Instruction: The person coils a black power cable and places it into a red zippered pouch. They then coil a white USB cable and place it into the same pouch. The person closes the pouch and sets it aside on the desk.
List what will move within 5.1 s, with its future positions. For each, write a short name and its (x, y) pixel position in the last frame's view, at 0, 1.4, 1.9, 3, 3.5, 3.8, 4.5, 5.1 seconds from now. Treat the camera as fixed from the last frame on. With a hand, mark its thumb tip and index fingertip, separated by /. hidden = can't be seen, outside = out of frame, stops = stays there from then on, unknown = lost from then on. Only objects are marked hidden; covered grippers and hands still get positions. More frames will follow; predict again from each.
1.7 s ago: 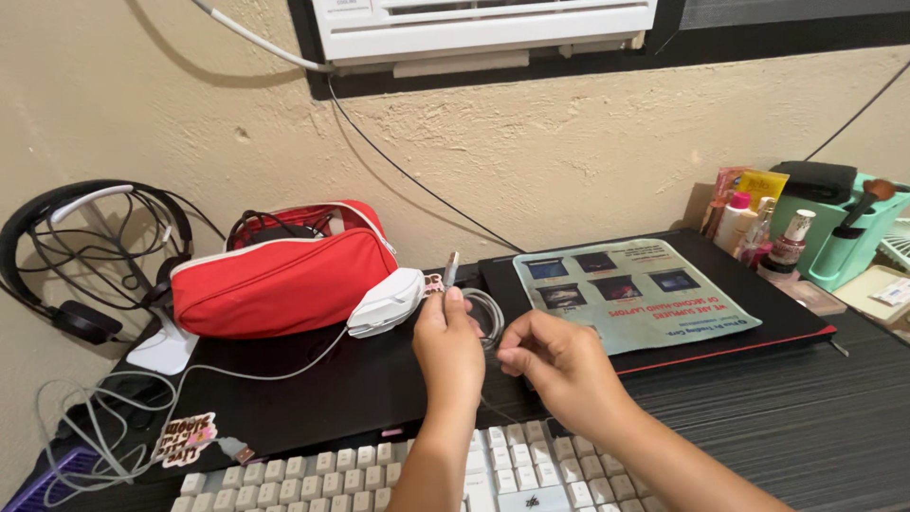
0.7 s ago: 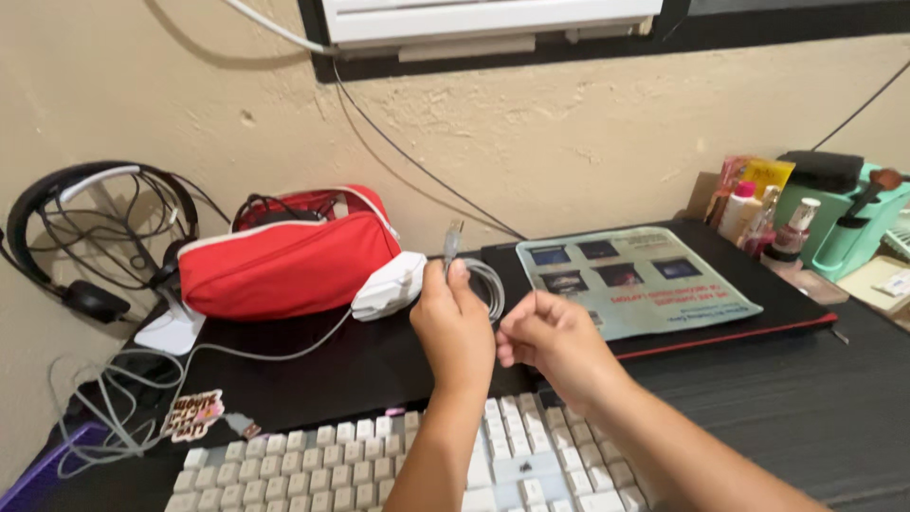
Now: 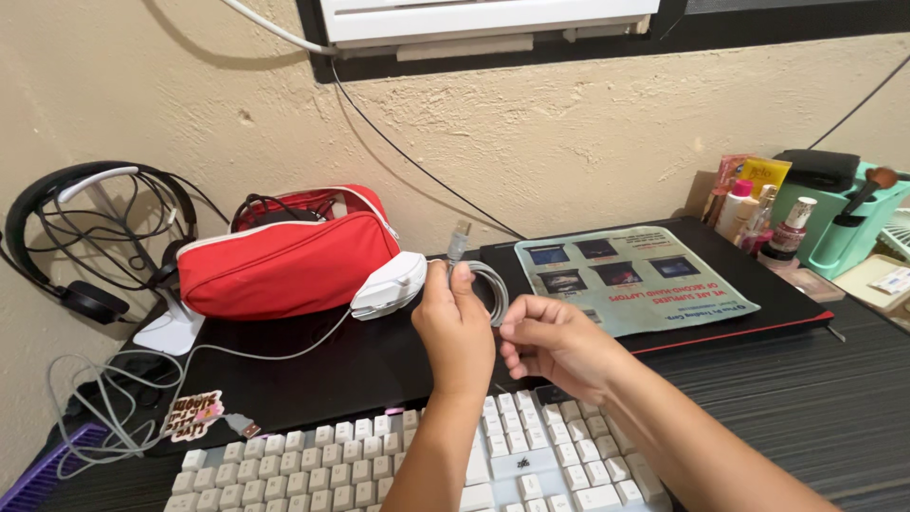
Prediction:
white keyboard: (398, 474) (398, 474) (398, 474) (398, 474) (398, 474) (398, 474) (398, 474) (421, 502)
grey keyboard USB cable: (488, 290) (483, 295) (467, 294) (490, 295) (480, 299) (486, 297) (476, 381) (653, 199)
left hand: (461, 264)/(469, 284) (449, 267)/(465, 287) (431, 280)/(456, 288) (456, 276)/(471, 293) (443, 279)/(462, 292) (449, 278)/(468, 293) (459, 345)/(458, 365) (252, 500)/(199, 470)
right hand: (507, 325)/(509, 333) (509, 343)/(508, 337) (494, 342)/(487, 333) (514, 323)/(513, 341) (508, 332)/(509, 331) (509, 329)/(504, 343) (546, 362)/(538, 337) (605, 430)/(632, 431)

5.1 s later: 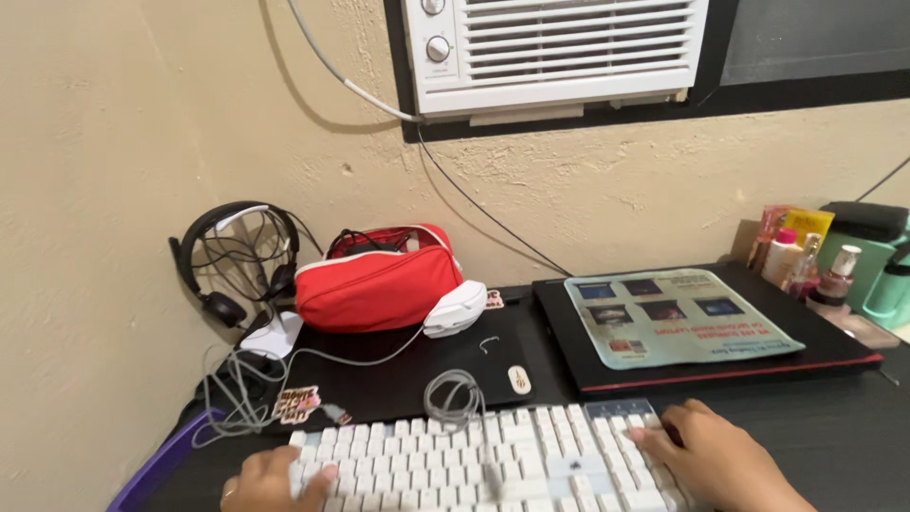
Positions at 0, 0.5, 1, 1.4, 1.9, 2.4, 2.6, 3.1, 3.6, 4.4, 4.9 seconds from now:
white keyboard: (476, 466) (475, 481) (594, 302) (667, 265) (689, 328) (712, 315) stops
white computer mouse: (455, 309) (455, 309) (455, 309) (455, 309) (455, 309) (455, 309) (455, 309) (481, 305) (592, 269) (632, 332) (644, 316)
grey mouse USB cable: (245, 394) (245, 394) (245, 394) (245, 394) (245, 394) (245, 394) (245, 394) (255, 394) (276, 339) (453, 341) (492, 332)
left hand: (334, 469)/(294, 440) (273, 479)/(266, 464) (411, 302)/(413, 300) (513, 261)/(509, 263) (548, 313)/(534, 309) (513, 294)/(502, 282) (439, 322)/(423, 305) (402, 374)/(396, 350) (270, 311)/(269, 314) (482, 255)/(490, 262) (515, 235)/(533, 238)
right hand: (636, 426)/(664, 435) (649, 418)/(665, 410) (757, 300)/(752, 253) (811, 224)/(821, 242) (809, 306)/(826, 319) (750, 274)/(772, 249) (582, 302)/(581, 262) (425, 354)/(419, 346) (572, 199)/(561, 206) (577, 292)/(576, 294) (543, 235)/(523, 268)

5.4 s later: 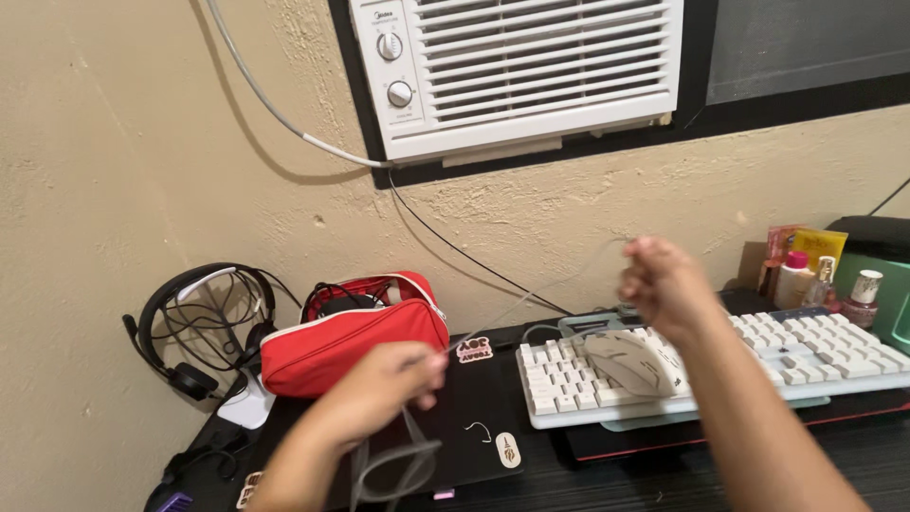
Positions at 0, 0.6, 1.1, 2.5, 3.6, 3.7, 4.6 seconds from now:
grey mouse USB cable: (434, 377) (467, 373) (490, 277) (484, 296) (407, 400) (390, 415) (469, 383)
left hand: (440, 363)/(434, 386) (444, 275)/(438, 290) (421, 288)/(397, 315) (326, 316)/(329, 340) (409, 273)/(426, 287) (399, 288)/(414, 303) (452, 340)/(460, 362)
right hand: (642, 242)/(631, 259) (500, 294)/(480, 267) (599, 245)/(585, 258) (615, 273)/(609, 278) (412, 422)/(409, 401) (432, 467)/(401, 447) (487, 364)/(486, 371)

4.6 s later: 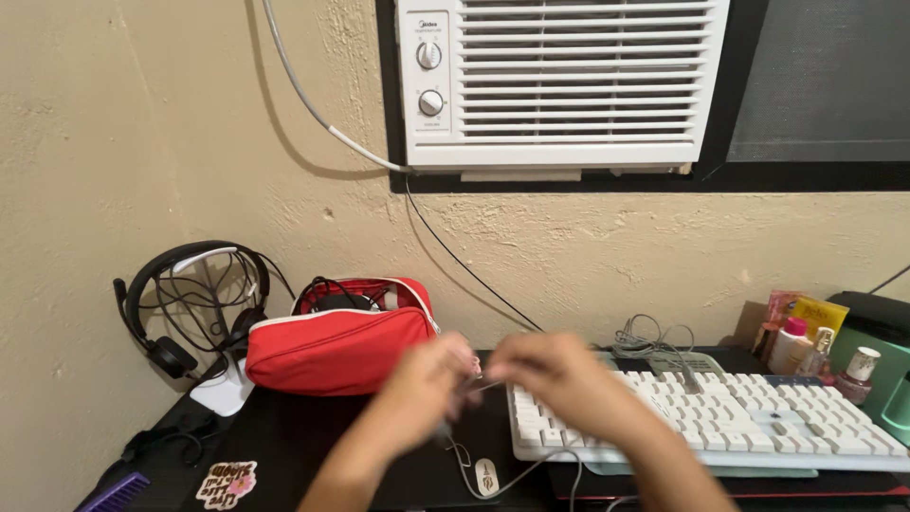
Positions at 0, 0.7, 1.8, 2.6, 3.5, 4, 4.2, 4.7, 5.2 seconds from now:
grey mouse USB cable: (472, 391) (450, 345) (484, 323) (433, 299) (435, 295) (506, 357) (517, 361) (468, 321) (505, 349)
left hand: (462, 345)/(467, 368) (443, 285)/(453, 306) (440, 281)/(452, 288) (398, 273)/(412, 275) (441, 284)/(453, 284) (521, 357)/(523, 368) (494, 334)/(510, 348) (473, 314)/(481, 309) (534, 375)/(518, 372)
right hand: (496, 375)/(492, 382) (480, 403)/(468, 413) (510, 361)/(494, 349) (500, 368)/(483, 372) (494, 393)/(474, 377) (533, 343)/(526, 345) (525, 330)/(504, 346) (506, 385)/(489, 376) (540, 377)/(535, 362)

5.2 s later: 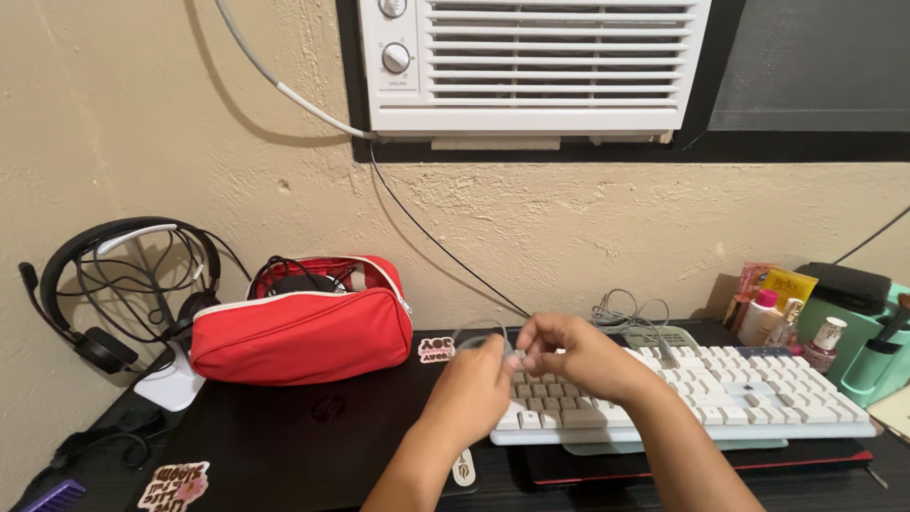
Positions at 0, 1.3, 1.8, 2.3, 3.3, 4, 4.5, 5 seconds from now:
grey mouse USB cable: (483, 338) (499, 347) (497, 348) (539, 354) (535, 358) (539, 370) (542, 361) (540, 370)
white twist tie: hidden (440, 435) (447, 429) (545, 371) hidden hidden hidden hidden
left hand: (515, 365)/(498, 363) (487, 324)/(490, 345) (482, 322)/(487, 345) (531, 336)/(523, 339) (535, 336)/(539, 353) (543, 339)/(548, 357) (550, 357)/(540, 351) (529, 348)/(528, 346)
right hand: (522, 367)/(516, 351) (454, 467)/(448, 453) (476, 459)/(474, 455) (550, 374)/(552, 387) (554, 370)/(536, 361) (556, 368)/(557, 362) (561, 370)/(562, 369) (554, 375)/(555, 372)

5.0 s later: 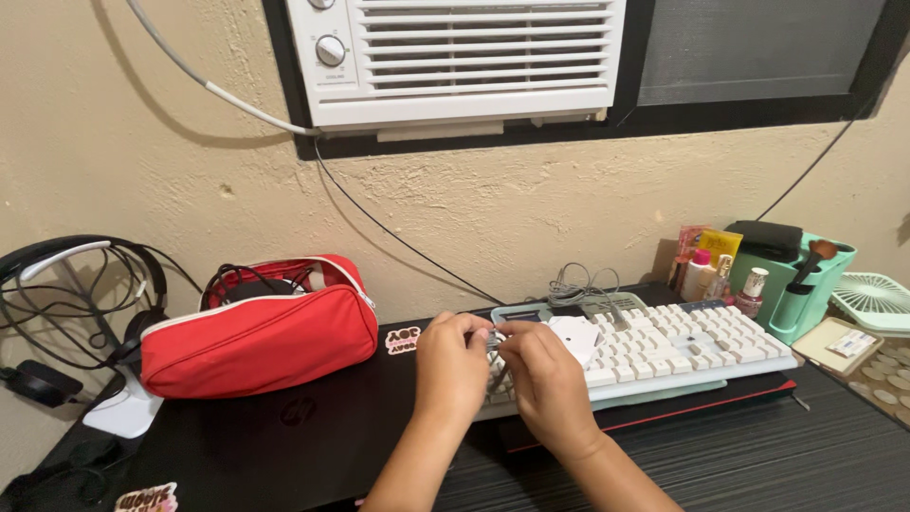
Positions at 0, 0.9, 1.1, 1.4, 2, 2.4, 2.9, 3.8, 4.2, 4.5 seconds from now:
grey mouse USB cable: (496, 348) (518, 375) (524, 379) (527, 376) (543, 382) (537, 370) (532, 367) (552, 370) (538, 364) (521, 368)
white twist tie: hidden (513, 337) (523, 332) (525, 344) (526, 343) (527, 342) (525, 339) (531, 341) (533, 342) (521, 340)
left hand: (484, 329)/(483, 328) (508, 335)/(504, 329) (520, 342)/(516, 333) (527, 349)/(524, 331) (535, 361)/(535, 327) (523, 352)/(525, 322) (528, 349)/(524, 324) (537, 363)/(554, 331) (532, 354)/(533, 316) (523, 350)/(508, 307)
right hand: (509, 351)/(510, 348) (518, 336)/(515, 347) (527, 337)/(524, 348) (534, 334)/(532, 344) (539, 337)/(536, 347) (533, 342)/(533, 348) (533, 336)/(530, 346) (541, 342)/(528, 346) (545, 349)/(541, 344) (532, 347)/(533, 350)

